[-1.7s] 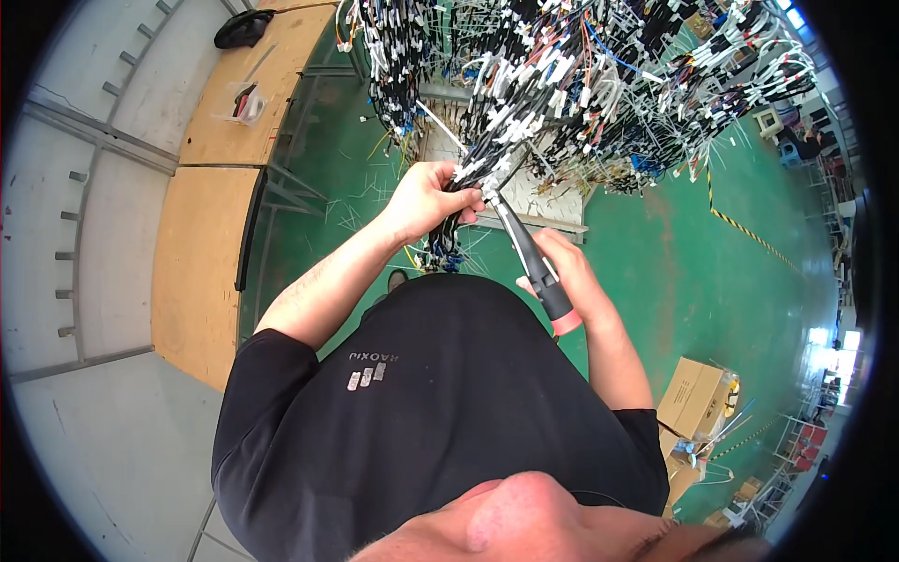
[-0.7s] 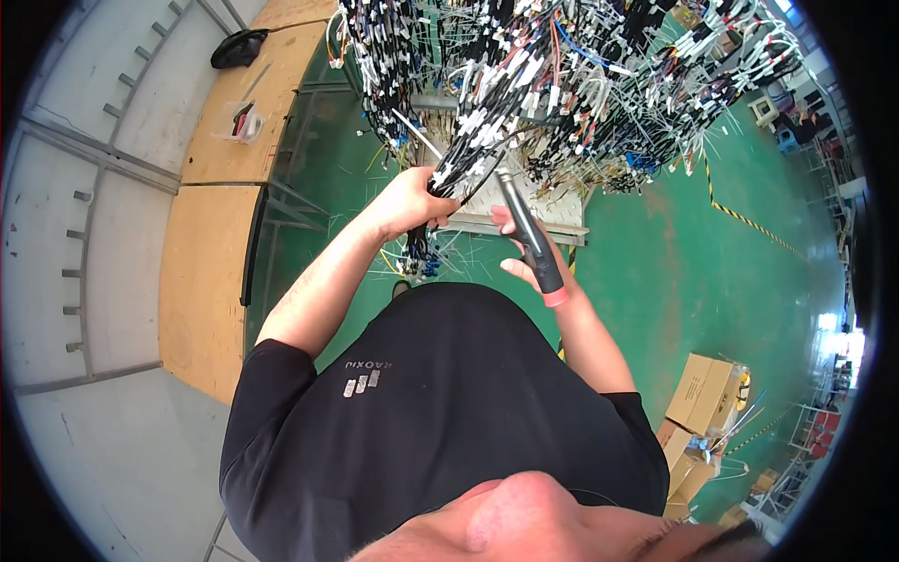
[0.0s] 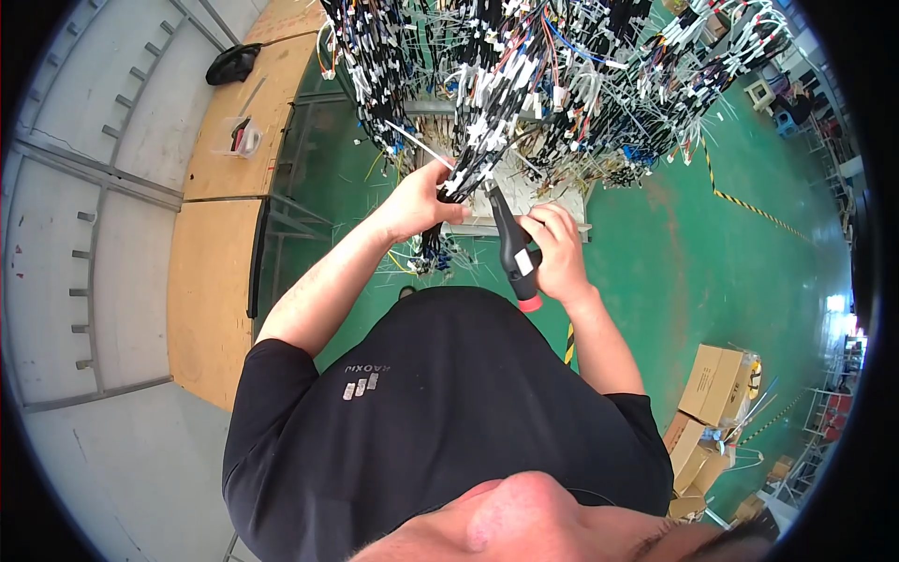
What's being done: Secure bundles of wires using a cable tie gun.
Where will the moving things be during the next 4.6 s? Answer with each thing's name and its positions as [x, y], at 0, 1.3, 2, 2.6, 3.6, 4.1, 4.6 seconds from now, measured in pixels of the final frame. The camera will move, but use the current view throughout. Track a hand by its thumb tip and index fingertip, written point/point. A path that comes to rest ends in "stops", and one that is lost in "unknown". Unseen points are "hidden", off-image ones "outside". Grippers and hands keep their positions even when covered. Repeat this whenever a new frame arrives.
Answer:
black cable tie gun with red end cap: [514, 247] [527, 220] [533, 225] [523, 228] [524, 237] [525, 242] [531, 250]
bundle of black wires with white labels: [479, 149] [442, 146] [451, 142] [455, 140] [473, 140] [471, 143] [509, 152]
left hand: [465, 216]/[462, 192] [436, 183]/[438, 177] [438, 182]/[438, 178] [435, 198]/[432, 156] [441, 192]/[445, 185] [440, 216]/[460, 195] [515, 219]/[500, 206]
right hand: [527, 245]/[523, 219] [513, 240]/[497, 213] [520, 242]/[504, 214] [516, 238]/[507, 223] [511, 249]/[513, 234] [527, 248]/[527, 220] [548, 247]/[548, 226]

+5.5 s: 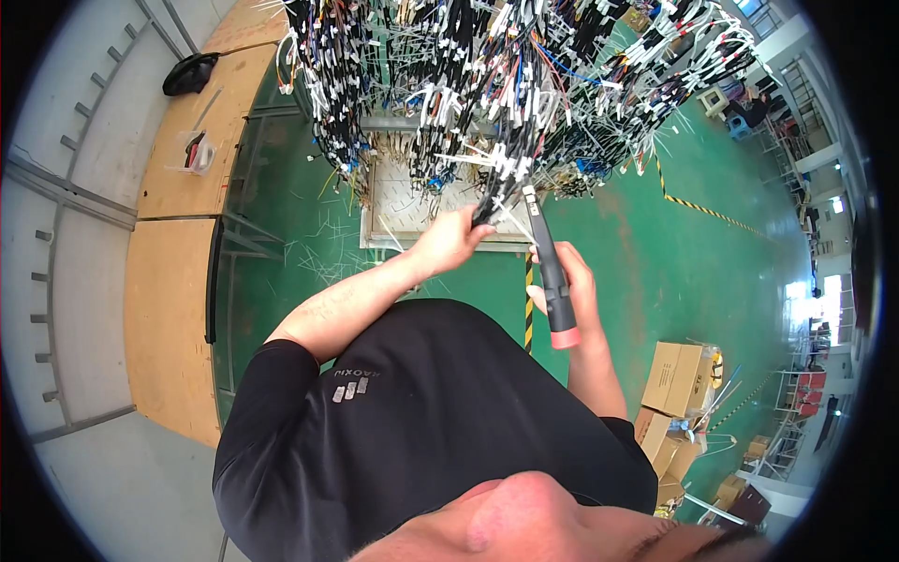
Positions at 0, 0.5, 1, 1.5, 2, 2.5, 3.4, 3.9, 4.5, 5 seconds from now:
black cable tie gun with red end cap: [551, 270] [531, 262] [517, 258] [516, 253] [501, 255] [501, 267] [518, 234] [534, 208] [507, 196] [504, 182]
bundle of black wires with white labels: [508, 170] [494, 166] [499, 164] [490, 162] [486, 163] [464, 169] [446, 157] [423, 152] [426, 143] [416, 130]
left hand: [492, 230]/[479, 223] [465, 214]/[455, 213] [466, 212]/[460, 205] [467, 208]/[459, 207] [460, 206]/[451, 208] [453, 220]/[444, 206] [432, 209]/[435, 190] [394, 171]/[405, 199] [419, 200]/[396, 163] [423, 178]/[386, 172]
right hand: [523, 287]/[538, 252] [519, 289]/[519, 253] [499, 285]/[508, 252] [498, 265]/[505, 245] [487, 267]/[507, 259] [509, 270]/[514, 246] [490, 256]/[486, 216] [523, 228]/[509, 201] [497, 218]/[482, 188] [501, 204]/[491, 183]

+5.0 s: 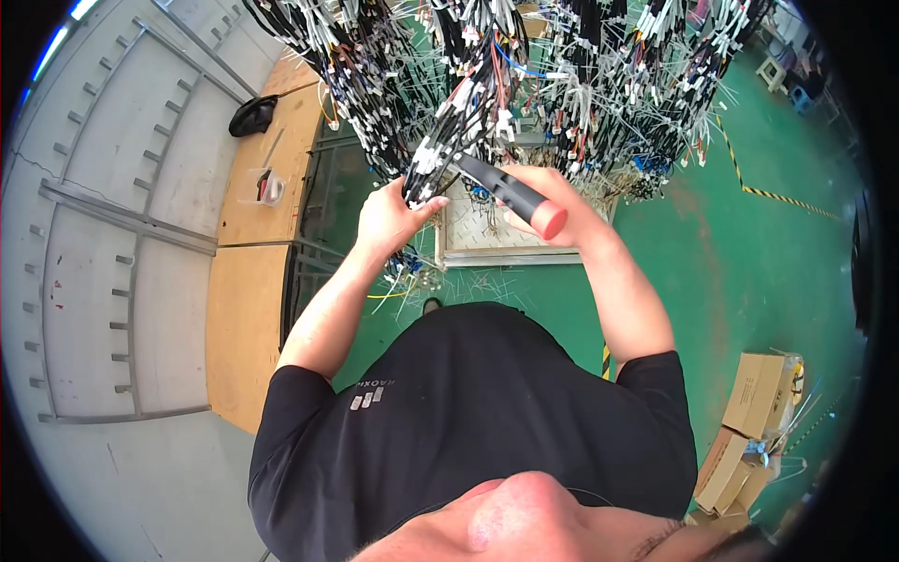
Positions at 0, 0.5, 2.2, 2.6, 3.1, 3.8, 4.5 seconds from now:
black cable tie gun with red end cap: [513, 194] [531, 196] [518, 191] [512, 202] [510, 222] [494, 201] [469, 201]
bundle of black wires with white labels: [434, 153] [441, 149] [436, 145] [442, 145] [439, 143] [412, 135] [401, 138]
left hand: [444, 199]/[414, 196] [435, 186]/[421, 212] [431, 179]/[436, 207] [435, 181]/[426, 208] [428, 179]/[427, 204] [395, 163]/[402, 174] [387, 157]/[383, 182]
right hand: [512, 217]/[500, 196] [516, 217]/[499, 187] [514, 215]/[489, 180] [505, 230]/[481, 194] [499, 236]/[500, 201] [473, 231]/[467, 196] [448, 228]/[443, 191]

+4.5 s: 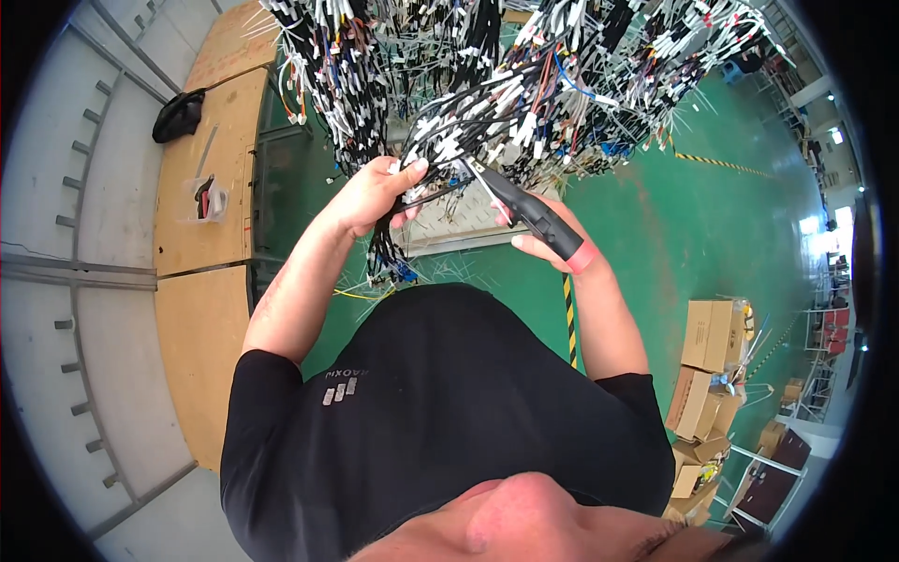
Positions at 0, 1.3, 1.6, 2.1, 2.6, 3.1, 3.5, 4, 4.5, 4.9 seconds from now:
black cable tie gun with red end cap: [534, 215] [558, 222] [556, 231] [553, 222] [545, 224] [546, 215] [548, 215] [562, 225] [551, 226] [535, 231]
bundle of black wires with white labels: [442, 140] [453, 158] [449, 154] [458, 156] [466, 153] [469, 152] [468, 148] [488, 150] [485, 150] [470, 145]
left hand: [426, 163]/[419, 194] [441, 191]/[439, 210] [440, 188]/[431, 210] [451, 189]/[446, 214] [460, 188]/[451, 194] [460, 179]/[468, 200] [460, 181]/[467, 202] [478, 193]/[461, 172] [473, 195]/[460, 192] [459, 181]/[455, 199]
right hand: [516, 244]/[498, 202] [550, 233]/[550, 208] [546, 246]/[538, 209] [546, 237]/[526, 213] [536, 223]/[525, 201] [531, 237]/[512, 197] [541, 247]/[511, 210] [551, 256]/[534, 222] [533, 245]/[529, 225] [531, 242]/[526, 211]

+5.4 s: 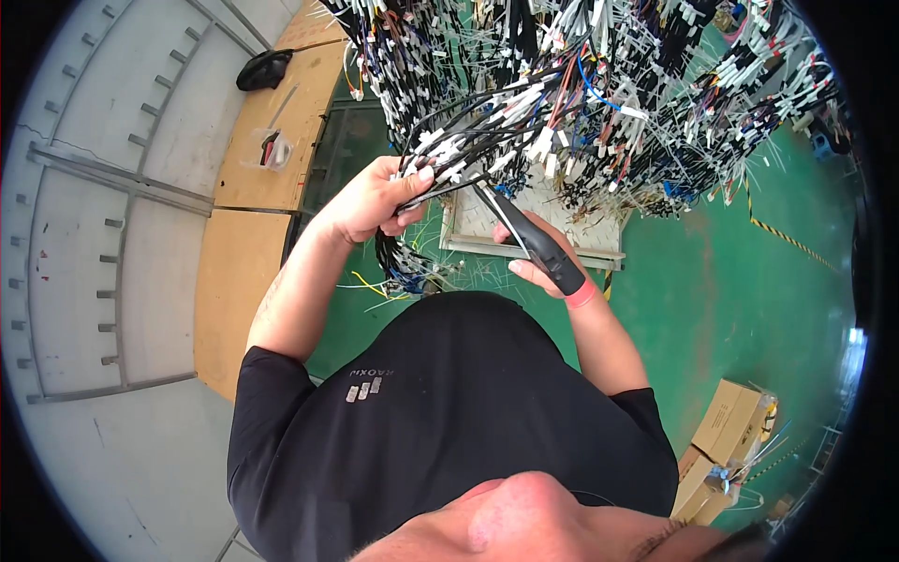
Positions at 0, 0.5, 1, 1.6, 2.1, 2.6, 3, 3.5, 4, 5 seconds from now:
black cable tie gun with red end cap: [538, 246] [517, 237] [510, 240] [517, 242] [536, 241] [516, 239] [514, 243] [516, 243] [517, 260] [530, 243]
left hand: [432, 170]/[433, 189] [427, 168]/[427, 185] [435, 176]/[446, 191] [437, 174]/[449, 193] [432, 173]/[441, 205] [412, 159]/[404, 206] [412, 160]/[402, 208] [423, 164]/[412, 212] [437, 175]/[421, 219] [436, 193]/[423, 168]
right hand: [512, 267]/[502, 232] [524, 229]/[523, 206] [531, 232]/[520, 208] [519, 237]/[520, 208] [516, 261]/[503, 223] [502, 259]/[489, 223] [492, 261]/[480, 223] [492, 255]/[483, 216] [492, 260]/[505, 249] [522, 253]/[504, 224]

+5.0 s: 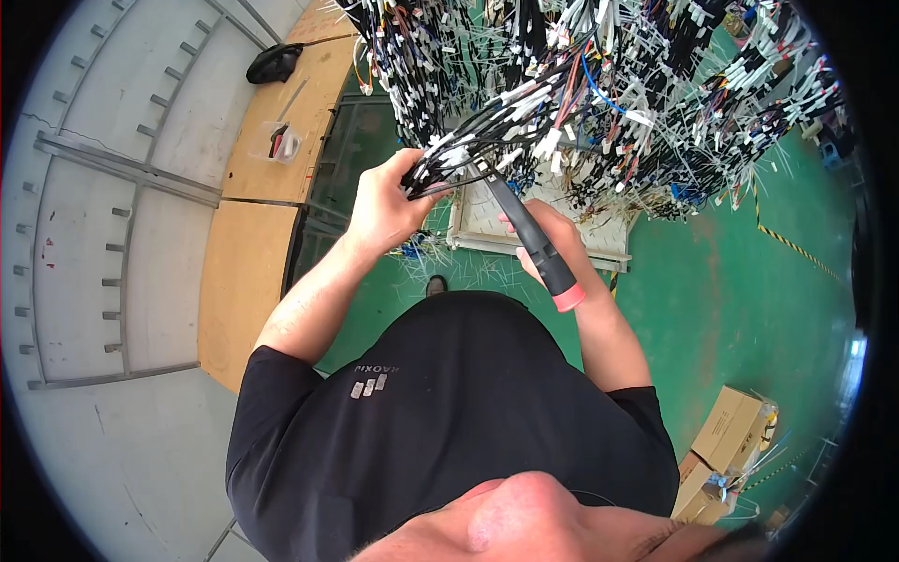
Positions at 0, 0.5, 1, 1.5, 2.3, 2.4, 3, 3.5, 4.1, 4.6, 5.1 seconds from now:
black cable tie gun with red end cap: [535, 240] [538, 224] [549, 217] [567, 235] [539, 239] [538, 250] [535, 253] [532, 248] [525, 246] [576, 246] [592, 245]
bundle of black wires with white labels: [464, 146] [468, 134] [464, 138] [466, 140] [469, 137] [473, 143] [483, 146] [476, 142] [471, 141] [478, 135] [432, 87]
left hand: [443, 187]/[431, 162] [447, 178]/[426, 168] [442, 176]/[431, 172] [443, 166]/[450, 169] [452, 169]/[452, 180] [459, 184]/[452, 182] [457, 185]/[442, 170] [456, 183]/[450, 172] [453, 186]/[447, 174] [454, 178]/[458, 178] [387, 118]/[400, 99]
right hand: [527, 250]/[510, 220] [526, 247]/[504, 211] [522, 255]/[496, 209] [543, 266]/[526, 213] [520, 262]/[505, 217] [522, 272]/[505, 227] [509, 264]/[521, 252] [505, 257]/[520, 246] [527, 247]/[533, 219] [543, 263]/[549, 234] [553, 257]/[563, 229]

